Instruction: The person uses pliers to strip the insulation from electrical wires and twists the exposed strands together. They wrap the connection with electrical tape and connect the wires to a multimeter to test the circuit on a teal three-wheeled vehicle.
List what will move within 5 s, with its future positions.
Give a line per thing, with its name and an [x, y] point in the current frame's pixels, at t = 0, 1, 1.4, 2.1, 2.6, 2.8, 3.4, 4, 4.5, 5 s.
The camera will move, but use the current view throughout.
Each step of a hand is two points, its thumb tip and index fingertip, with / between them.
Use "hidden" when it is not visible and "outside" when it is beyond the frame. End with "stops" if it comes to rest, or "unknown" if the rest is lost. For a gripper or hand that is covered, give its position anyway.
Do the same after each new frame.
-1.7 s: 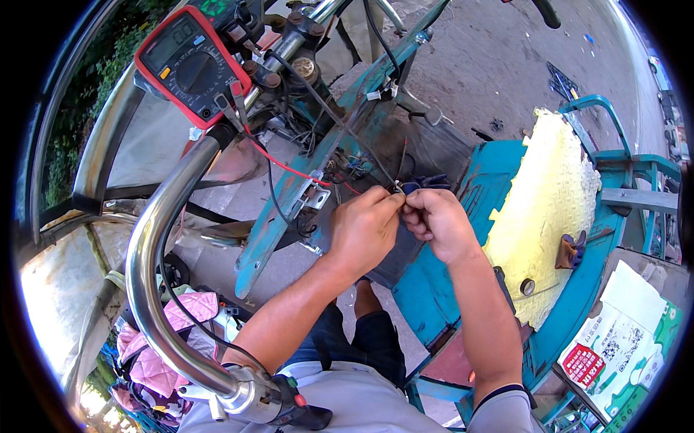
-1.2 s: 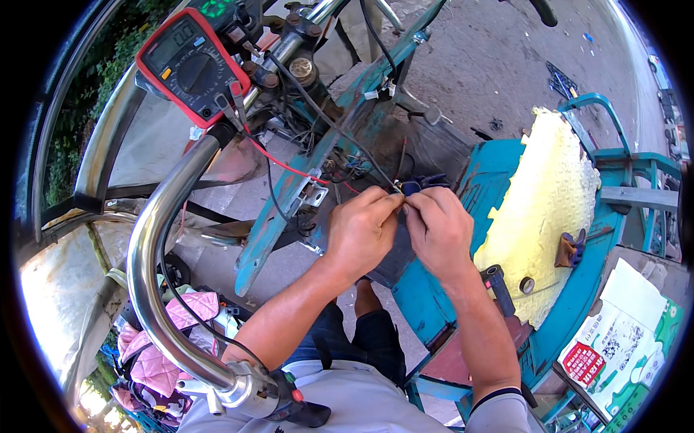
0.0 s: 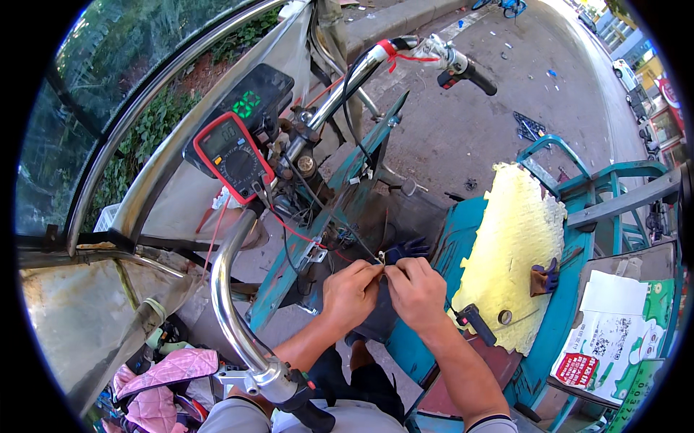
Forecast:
black cable with wire ends and connectors: [380, 260] [383, 266] [382, 266] [384, 263] [387, 262] [382, 265] [372, 270] [366, 280] [363, 284] [358, 286]
left hand: [375, 277]/[380, 269] [376, 284]/[381, 273] [375, 283]/[380, 274] [378, 281]/[382, 271] [376, 280]/[383, 268] [381, 282]/[381, 273] [369, 271]/[375, 282] [365, 281]/[369, 288] [360, 287]/[367, 290] [357, 291]/[364, 291]
right hand: [393, 278]/[393, 268] [392, 283]/[392, 270] [399, 277]/[401, 273] [406, 271]/[403, 271] [393, 270]/[390, 273] [409, 266]/[405, 262] [379, 299]/[382, 295] [373, 310]/[378, 307] [377, 311]/[380, 310] [384, 308]/[382, 304]

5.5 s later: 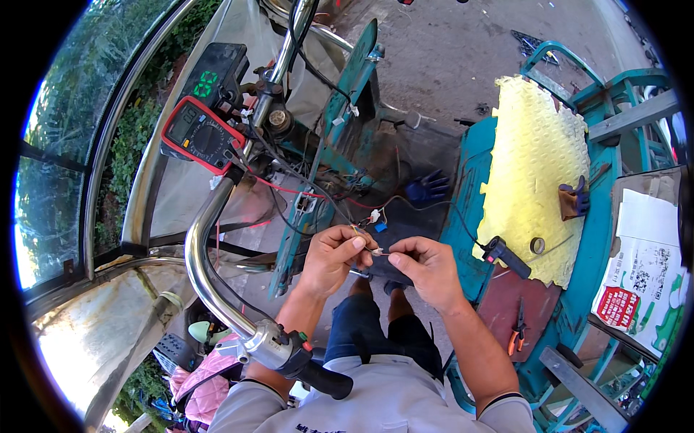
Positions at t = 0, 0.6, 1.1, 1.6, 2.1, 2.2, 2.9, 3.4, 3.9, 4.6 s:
roll of black electrical tape: [538, 246] [538, 246] [534, 245] [498, 302] [414, 396] [404, 422] outside outside outside outside
black cable with wire ends and connectors: [362, 232] [363, 221] [366, 215] [379, 214] [379, 214] [379, 214] [379, 214] hidden hidden hidden
left hand: [359, 239]/[362, 239] [353, 232]/[353, 232] [345, 220]/[350, 220] [389, 275]/[372, 252] [402, 385]/[413, 368] [390, 403]/[402, 386] outside outside outside outside
right hand: [393, 257]/[391, 251] [433, 257]/[433, 248] [529, 257]/[534, 249] [492, 314]/[496, 309] [435, 400]/[444, 404] [422, 413]/[429, 419] outside outside outside outside

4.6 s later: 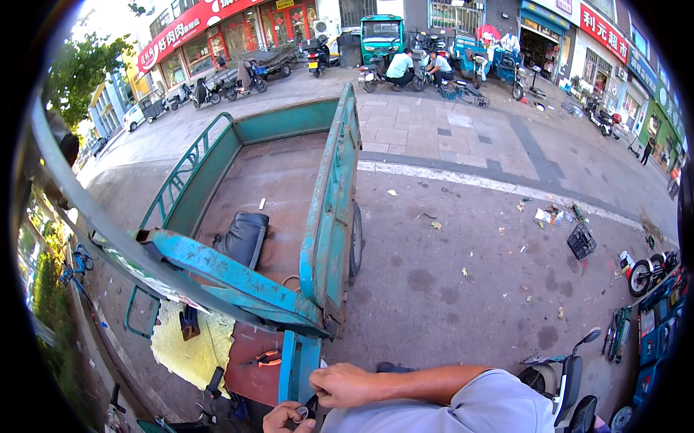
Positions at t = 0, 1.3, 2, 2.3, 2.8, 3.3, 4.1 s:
roll of black electrical tape: [301, 414] [294, 428] [263, 385] [255, 372] stops
strip of black tape: hidden [324, 401] hidden hidden hidden hidden outside
left hand: [315, 421]/[300, 422] [289, 419]/[294, 420] outside outside [237, 432]/[219, 429] [264, 409]/[257, 410] outside
right hand: [326, 395]/[324, 390] [326, 417]/[316, 417] [276, 401]/[271, 397] [277, 385]/[271, 381] [222, 424]/outside [258, 405]/[264, 420] outside

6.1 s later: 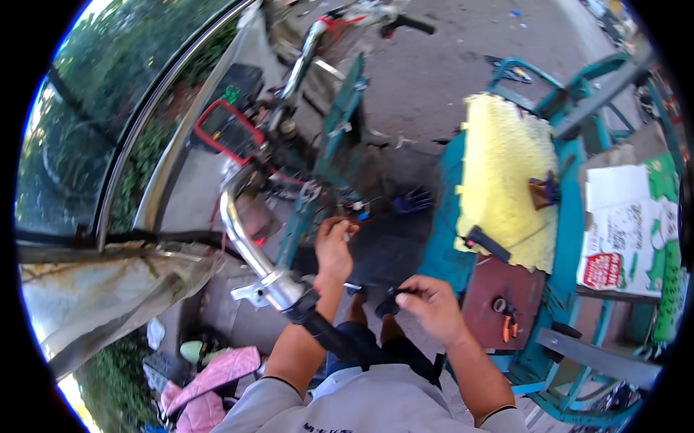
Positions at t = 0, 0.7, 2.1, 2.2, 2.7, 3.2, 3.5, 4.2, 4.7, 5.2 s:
black cable with wire ends and connectors: [349, 216] [343, 223] [336, 226] stops
strip of black tape: [399, 292] [351, 221] [339, 230] [330, 233] [332, 229] stops
left hand: [341, 223]/[341, 220] [343, 233]/[343, 228] [335, 238]/[332, 230] [334, 238]/[331, 230] [333, 236]/[329, 231] [339, 234]/[331, 230] [338, 236]/[337, 228] [341, 235]/[337, 226] [341, 236]/[329, 226] [341, 236]/[331, 227]
right hand: [398, 298]/[396, 295] [352, 224]/[348, 222] [336, 236]/[335, 230] [333, 237]/[333, 232] [337, 226]/[338, 228] [344, 224]/[343, 228] stops

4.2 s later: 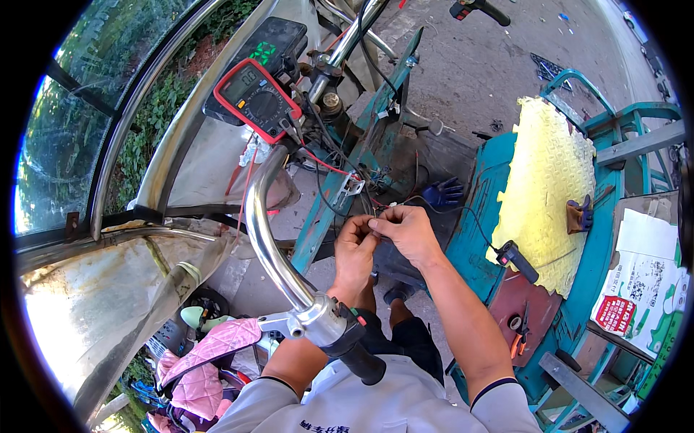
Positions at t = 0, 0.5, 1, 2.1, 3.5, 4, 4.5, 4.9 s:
left hand: [377, 230]/[374, 219] [377, 231]/[364, 217] [377, 231]/[366, 218] [372, 233]/[366, 220] [377, 235]/[372, 220] [376, 238]/[371, 220] [360, 241]/[368, 218] [364, 239]/[373, 219]
right hand: [375, 221]/[378, 225] [385, 221]/[377, 222] [381, 224]/[378, 220] [372, 223]/[378, 225] [398, 227]/[395, 231] [393, 227]/[390, 227] [378, 230]/[383, 219] [387, 226]/[391, 221]

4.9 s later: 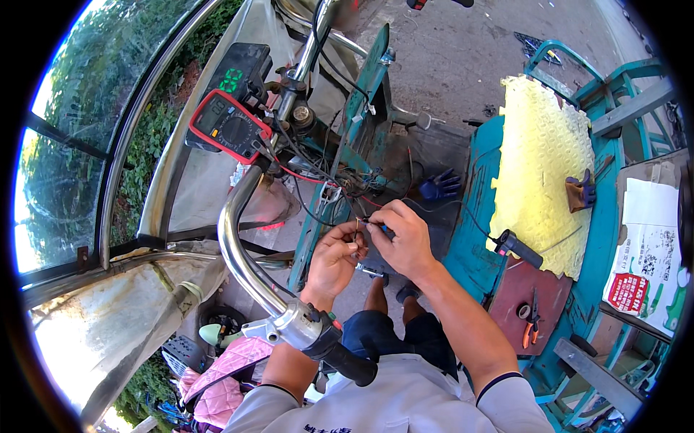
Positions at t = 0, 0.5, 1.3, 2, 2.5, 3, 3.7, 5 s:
black cable with wire ends and connectors: [361, 220] [366, 221] [366, 221] [364, 222] [364, 223] [369, 220] [373, 218] [375, 211]
left hand: [353, 244]/[360, 222] [360, 235]/[364, 223] [360, 230]/[364, 222] [359, 241]/[353, 223] [360, 235]/[349, 229] [369, 237]/[352, 222] [370, 229]/[356, 216] [370, 220]/[357, 210]

